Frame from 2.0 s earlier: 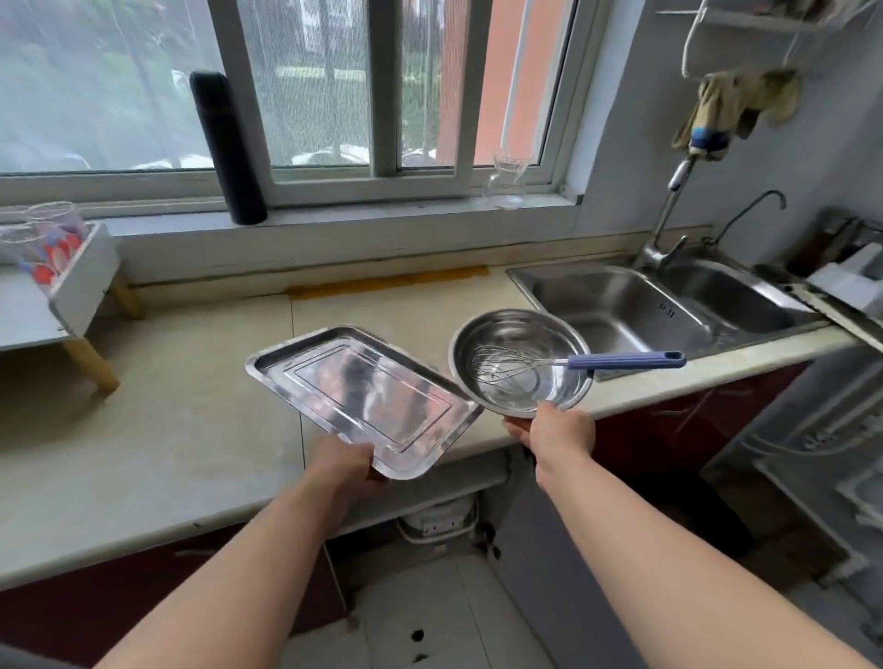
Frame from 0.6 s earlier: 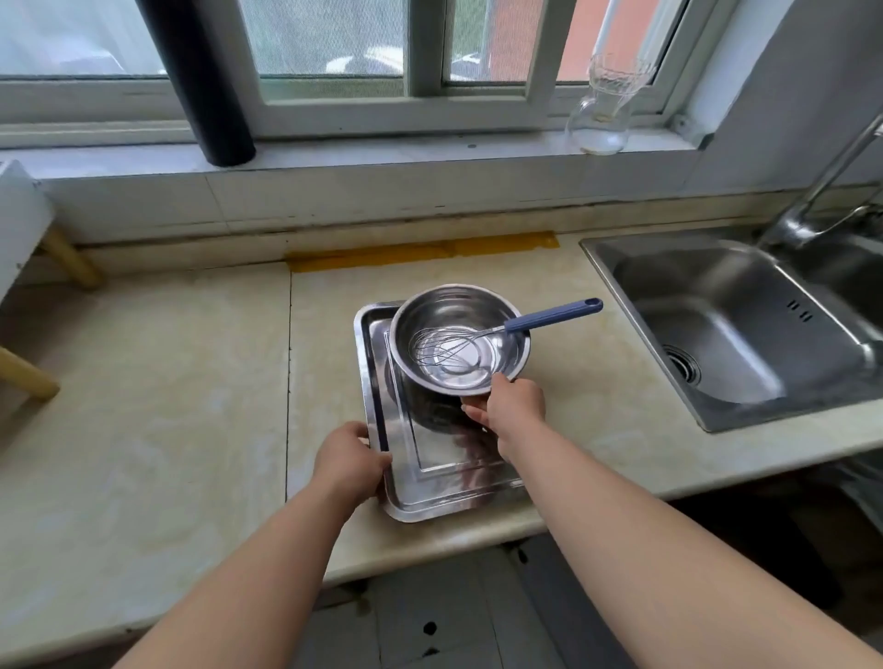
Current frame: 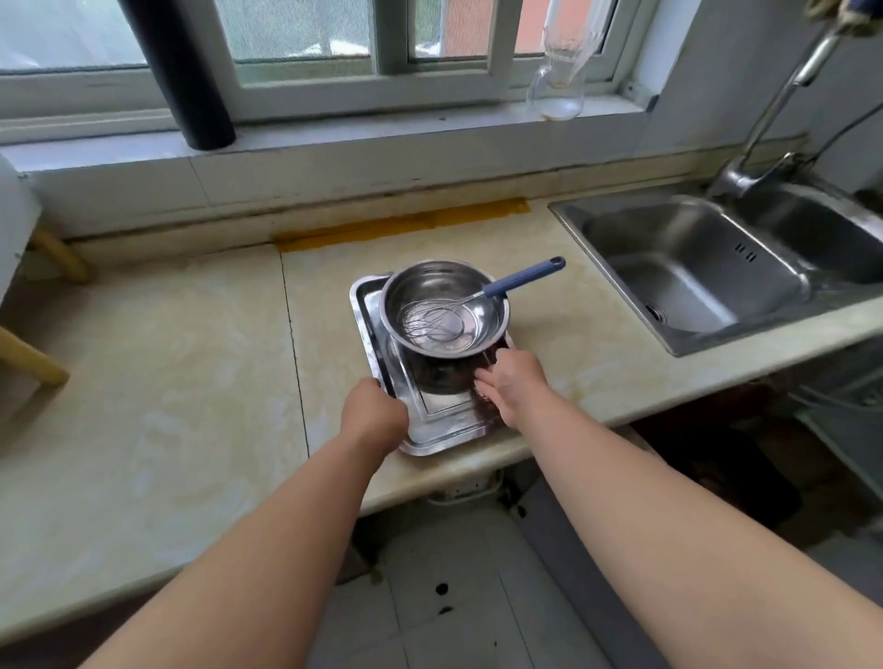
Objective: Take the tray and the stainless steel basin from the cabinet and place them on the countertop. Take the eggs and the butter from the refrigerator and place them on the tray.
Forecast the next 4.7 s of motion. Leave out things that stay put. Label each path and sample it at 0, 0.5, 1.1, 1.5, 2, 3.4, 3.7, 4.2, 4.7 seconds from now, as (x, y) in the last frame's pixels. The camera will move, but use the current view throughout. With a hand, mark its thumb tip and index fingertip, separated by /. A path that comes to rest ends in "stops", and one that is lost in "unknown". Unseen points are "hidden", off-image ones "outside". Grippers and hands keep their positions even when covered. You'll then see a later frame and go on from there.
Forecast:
red cabinet door with white inner face: (579, 552) (579, 552) (639, 546) (621, 539) (547, 531) (497, 476) (501, 473) (479, 495) (479, 495)
left hand: (391, 406)/(389, 391) (520, 444)/(524, 429) (713, 625)/(706, 604) outside outside (346, 532)/(337, 545) (342, 526)/(341, 533) (393, 544)/(400, 533) (774, 561)/(815, 577)
right hand: (495, 360)/(488, 361) (655, 446)/(644, 450) (870, 648)/(841, 641) outside outside (441, 532)/(431, 514) (438, 520)/(417, 521) (483, 543)/(470, 528) outside

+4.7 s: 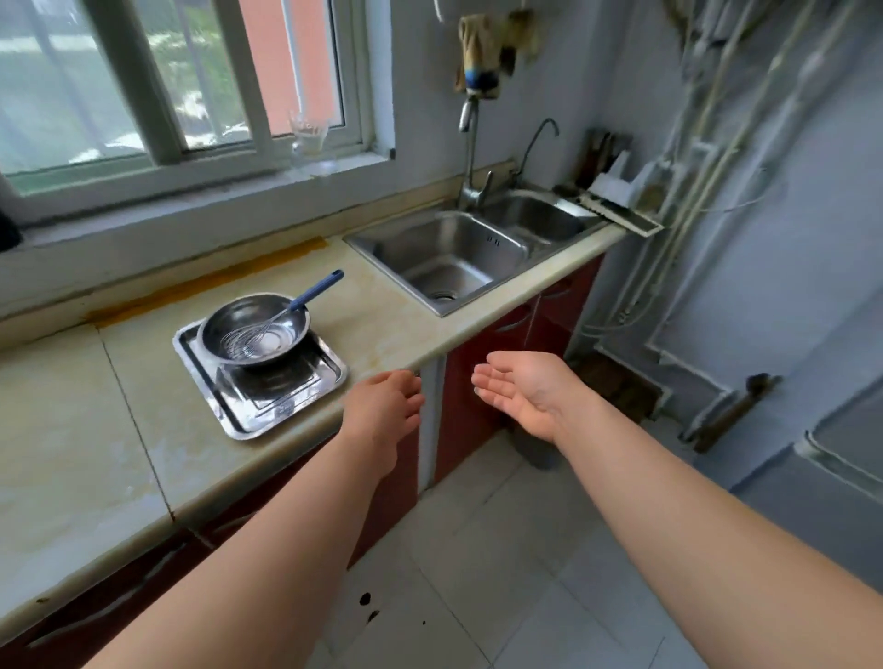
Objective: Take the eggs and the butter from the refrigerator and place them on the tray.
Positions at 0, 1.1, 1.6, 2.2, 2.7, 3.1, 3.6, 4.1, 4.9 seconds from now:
left hand: (410, 381)/(420, 377) outside outside outside outside outside outside outside outside
right hand: (489, 365)/(476, 367) outside outside outside outside outside outside unknown

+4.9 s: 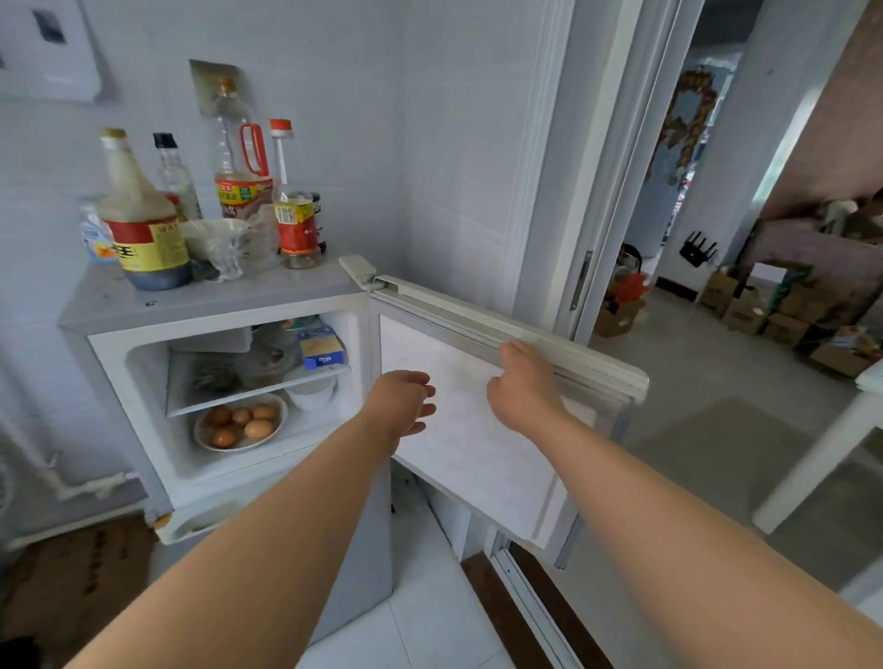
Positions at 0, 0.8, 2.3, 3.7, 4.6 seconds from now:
gray upper refrigerator door: (476, 414) (414, 419) stops
brown egg: (258, 429) (258, 429) (256, 421) outside hidden
left hand: (420, 394)/(430, 380) (209, 471)/(219, 462) (235, 431)/(218, 422) unknown
right hand: (498, 377)/(500, 350) (315, 426)/(317, 413) (255, 427)/(262, 419) outside unknown

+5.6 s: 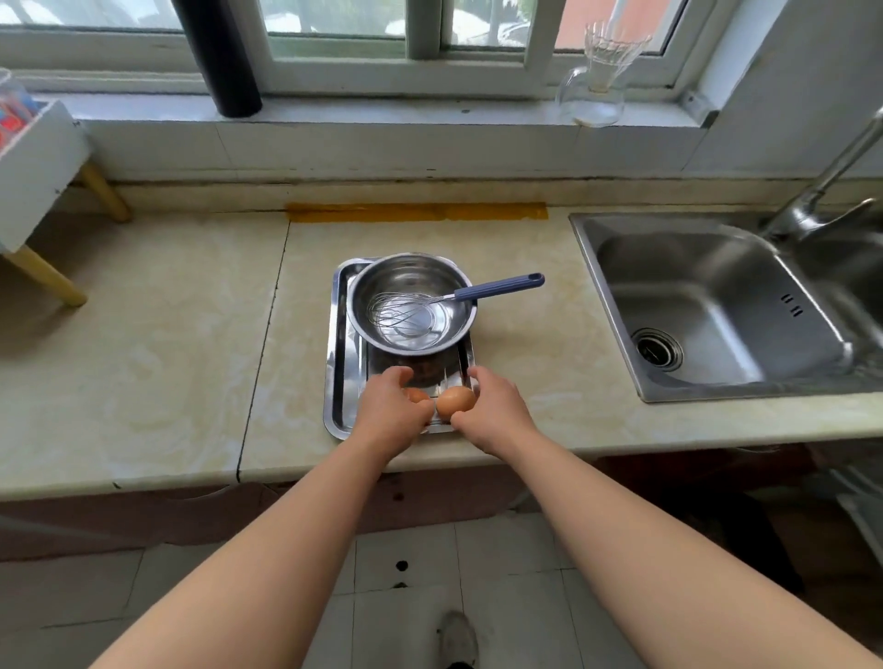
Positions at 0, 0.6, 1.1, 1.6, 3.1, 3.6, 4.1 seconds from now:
left hand: (428, 404)/(409, 370) (720, 503)/(740, 493) outside unknown
right hand: (454, 414)/(469, 368) (801, 567)/(826, 520) outside unknown

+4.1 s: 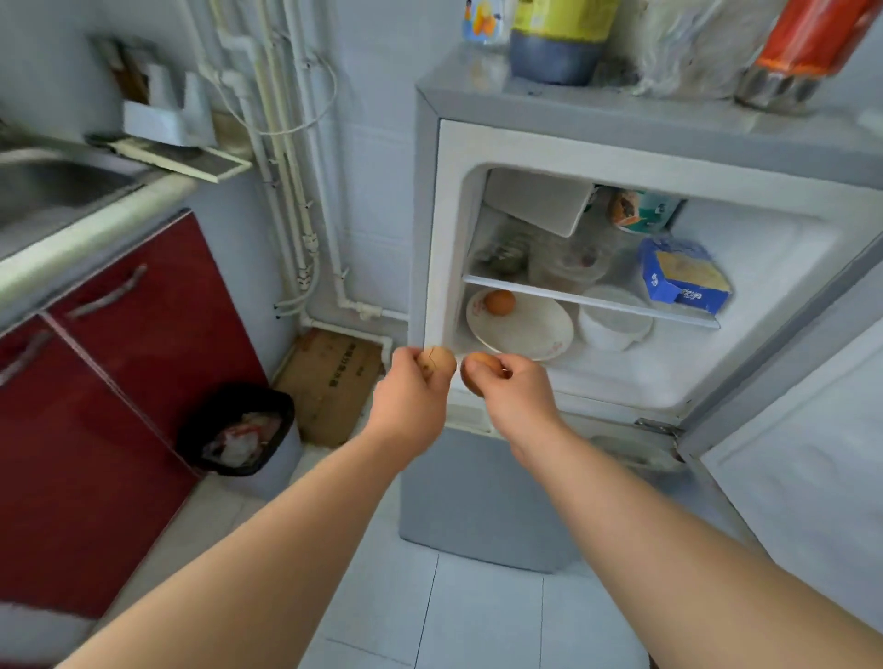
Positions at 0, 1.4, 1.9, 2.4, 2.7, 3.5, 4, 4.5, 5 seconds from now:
pale brown egg: (436, 363) hidden outside outside hidden hidden hidden hidden hidden
brown egg: (480, 370) outside outside outside outside hidden hidden hidden hidden
brown egg: (499, 302) (499, 302) (499, 302) (499, 302) (499, 302) (499, 302) (499, 302) (499, 302) (530, 305)
right hand: (470, 367)/(469, 378) outside outside outside outside (71, 350)/(87, 330) (517, 358)/(513, 340) (573, 348)/(575, 338) (555, 347)/(568, 330)

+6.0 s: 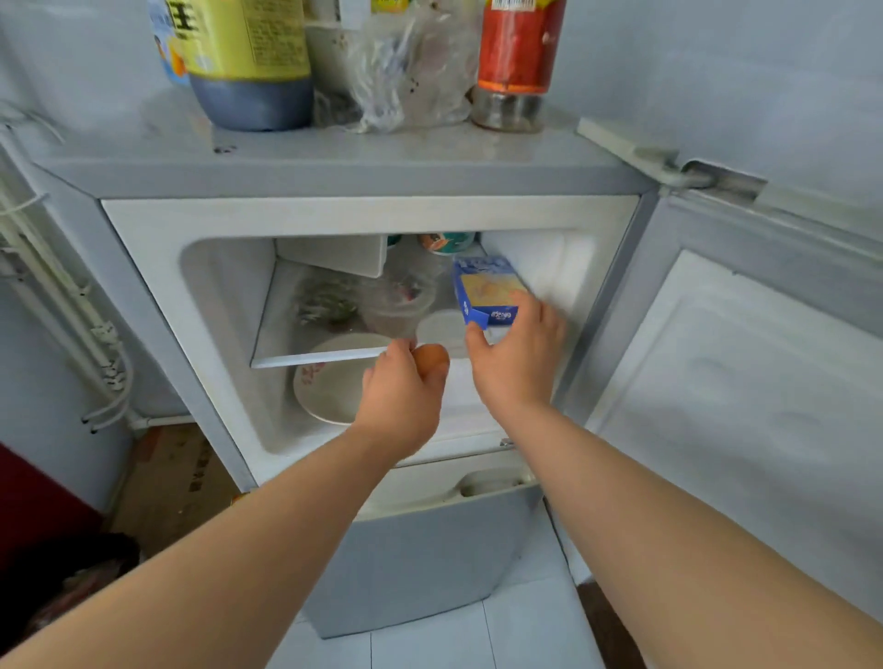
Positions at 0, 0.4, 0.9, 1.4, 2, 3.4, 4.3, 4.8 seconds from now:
gray upper refrigerator door: (745, 414) (745, 414) (745, 414) (745, 414) (705, 461) (491, 482) (427, 394) (434, 374)
brown egg: (430, 360) (403, 305) (406, 311) (452, 351) (730, 202) hidden outside outside
blue and yellow butter box: (490, 291) (481, 277) (477, 296) (566, 335) (880, 216) (506, 270) (161, 130) (189, 116)
left hand: (435, 356)/(427, 362) (412, 297)/(389, 295) (411, 298)/(388, 301) (467, 343)/(437, 338) (815, 159)/(636, 159) unknown
right hand: (474, 321)/(506, 301) (454, 287)/(513, 279) (444, 319)/(516, 299) (562, 416)/(636, 372) outside unknown

